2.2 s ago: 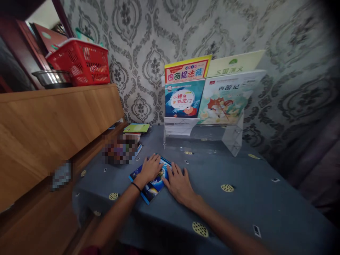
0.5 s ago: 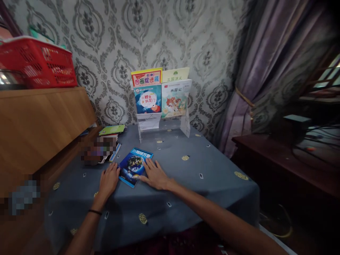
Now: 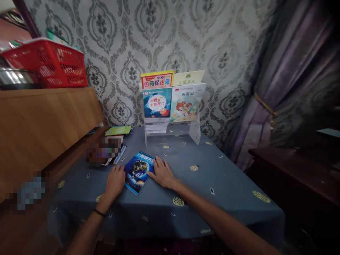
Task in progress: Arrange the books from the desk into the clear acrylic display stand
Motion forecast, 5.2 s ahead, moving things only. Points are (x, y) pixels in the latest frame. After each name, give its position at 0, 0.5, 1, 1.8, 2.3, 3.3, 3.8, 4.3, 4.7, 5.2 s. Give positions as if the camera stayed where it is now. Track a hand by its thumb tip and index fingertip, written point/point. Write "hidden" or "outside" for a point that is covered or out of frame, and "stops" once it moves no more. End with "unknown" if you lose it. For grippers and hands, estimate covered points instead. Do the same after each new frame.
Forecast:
blue book with Earth cover: (138, 172) (139, 169) (147, 160) (146, 167) (145, 169) (143, 165) (145, 167) (144, 170) stops
left hand: (125, 171)/(125, 168) (136, 161)/(133, 161) (137, 168)/(147, 166) (139, 179)/(145, 177) (152, 169)/(155, 158) (155, 192)/(155, 185) (153, 188)/(154, 179) (144, 168)/(145, 159) (141, 170)/(136, 163) (135, 166)/(136, 163)
right hand: (146, 171)/(153, 160) (150, 174)/(154, 160) (163, 160)/(158, 155) (144, 163)/(144, 156) (156, 164)/(155, 157) (127, 179)/(118, 183) (128, 168)/(127, 160) (151, 165)/(152, 157) (146, 162)/(146, 155) (133, 198)/(137, 175)

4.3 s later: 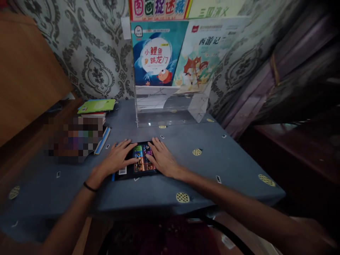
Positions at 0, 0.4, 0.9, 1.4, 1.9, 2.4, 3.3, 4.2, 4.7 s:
blue book with Earth cover: (137, 160) (136, 166) (137, 167) (133, 164) (132, 159) (139, 125) (161, 70) (156, 85) (156, 83)
left hand: (137, 158)/(137, 145) (133, 163)/(125, 152) (124, 160)/(125, 153) (143, 180)/(140, 163) (130, 169)/(140, 159) (124, 120)/(127, 123) (141, 77)/(141, 79) (140, 86)/(138, 88) (139, 82)/(138, 85)
right hand: (146, 154)/(146, 142) (139, 150)/(138, 140) (125, 205)/(129, 170) (154, 164)/(148, 167) (154, 141)/(146, 147) (157, 125)/(153, 122) (169, 72)/(167, 73) (166, 86)/(168, 91) (168, 88)/(168, 95)

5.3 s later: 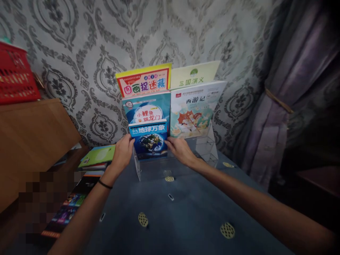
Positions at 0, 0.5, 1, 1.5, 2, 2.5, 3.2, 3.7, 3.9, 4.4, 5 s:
blue book with Earth cover: (150, 140) (150, 141) (149, 140) (150, 143) (152, 147) stops
green book with girl cover: (98, 156) (98, 156) (98, 156) (98, 156) (98, 156) (100, 156) (127, 194) (147, 232) (146, 232) (147, 233) (145, 231)
left hand: (133, 140)/(134, 143) (133, 141)/(133, 143) (133, 141)/(133, 142) (133, 150)/(132, 148) (112, 164)/(111, 159) (108, 156)/(106, 159) (107, 172)/(107, 181) (112, 212)/(114, 207) (117, 228)/(122, 220) (121, 237)/(124, 220) outside/(145, 231)
right hand: (165, 142)/(166, 148) (165, 143)/(166, 148) (163, 145)/(167, 148) (160, 147)/(162, 150) (160, 150)/(162, 152) (161, 160)/(160, 161) (134, 198)/(132, 187) (151, 214)/(148, 204) (127, 233)/(121, 220) (137, 208)/(135, 192) (151, 204)/(142, 193)

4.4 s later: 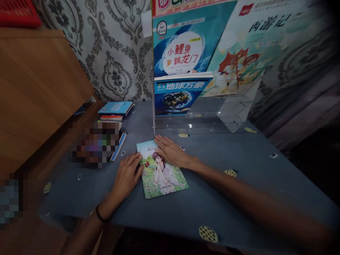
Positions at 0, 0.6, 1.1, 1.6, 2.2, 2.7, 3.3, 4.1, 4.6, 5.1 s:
green book with girl cover: (160, 167) (163, 168) (164, 168) (163, 169) (158, 174) (157, 174) (159, 174) (153, 193) (148, 182) (151, 182)
left hand: (141, 166)/(144, 156) (157, 180)/(161, 165) (183, 206)/(194, 191) (164, 193)/(178, 184) (165, 199)/(173, 186) (139, 168)/(140, 156) (141, 162)/(139, 153) (145, 193)/(160, 184) (150, 202)/(158, 189) (153, 183)/(151, 161)
right hand: (154, 150)/(152, 141) (167, 150)/(159, 141) (166, 153)/(159, 142) (140, 164)/(133, 156) (160, 160)/(161, 147) (166, 181)/(168, 163) (167, 183)/(167, 164) (182, 185)/(169, 165) (143, 180)/(139, 162) (157, 169)/(153, 153)

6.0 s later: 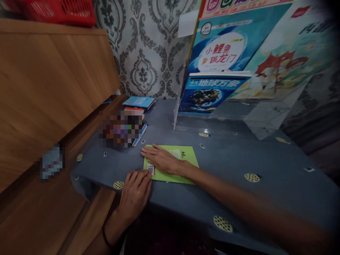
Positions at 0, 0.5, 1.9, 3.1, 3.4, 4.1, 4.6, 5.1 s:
green book with girl cover: (171, 164) (169, 164) (170, 164) (174, 162) (174, 162) (169, 143) (176, 145) (184, 142)
left hand: (148, 179)/(153, 174) (146, 185)/(149, 182) (149, 156)/(151, 148) (176, 178)/(174, 167) (178, 184)/(175, 168) (163, 138)/(159, 146) (162, 129)/(161, 133) (169, 134)/(165, 140)
right hand: (147, 160)/(139, 155) (150, 184)/(141, 179) (151, 153)/(152, 143) (187, 200)/(178, 172) (190, 174)/(181, 155) (192, 144)/(188, 134) (184, 160)/(177, 151) (197, 156)/(186, 148)

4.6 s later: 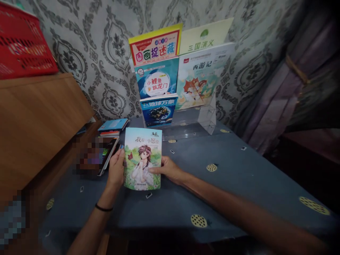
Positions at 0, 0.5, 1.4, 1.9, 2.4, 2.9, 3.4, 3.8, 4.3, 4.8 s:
green book with girl cover: (143, 159) (150, 153) (158, 90) (159, 102) (159, 105) (158, 109) stops
left hand: (127, 147)/(130, 150) (136, 150)/(136, 156) (143, 93)/(141, 97) (146, 101)/(144, 105) (147, 105)/(144, 109) (145, 107)/(143, 109) (145, 104)/(143, 107) (144, 100)/(143, 105) (144, 101)/(139, 93) (144, 99)/(144, 91)
right hand: (150, 170)/(147, 164) (160, 164)/(154, 158) (170, 94)/(173, 91) (170, 102)/(170, 101) (171, 105)/(171, 107) (170, 109)/(173, 113) (169, 108)/(172, 111) (169, 105)/(173, 111) (169, 108)/(171, 112) (170, 108)/(171, 110)

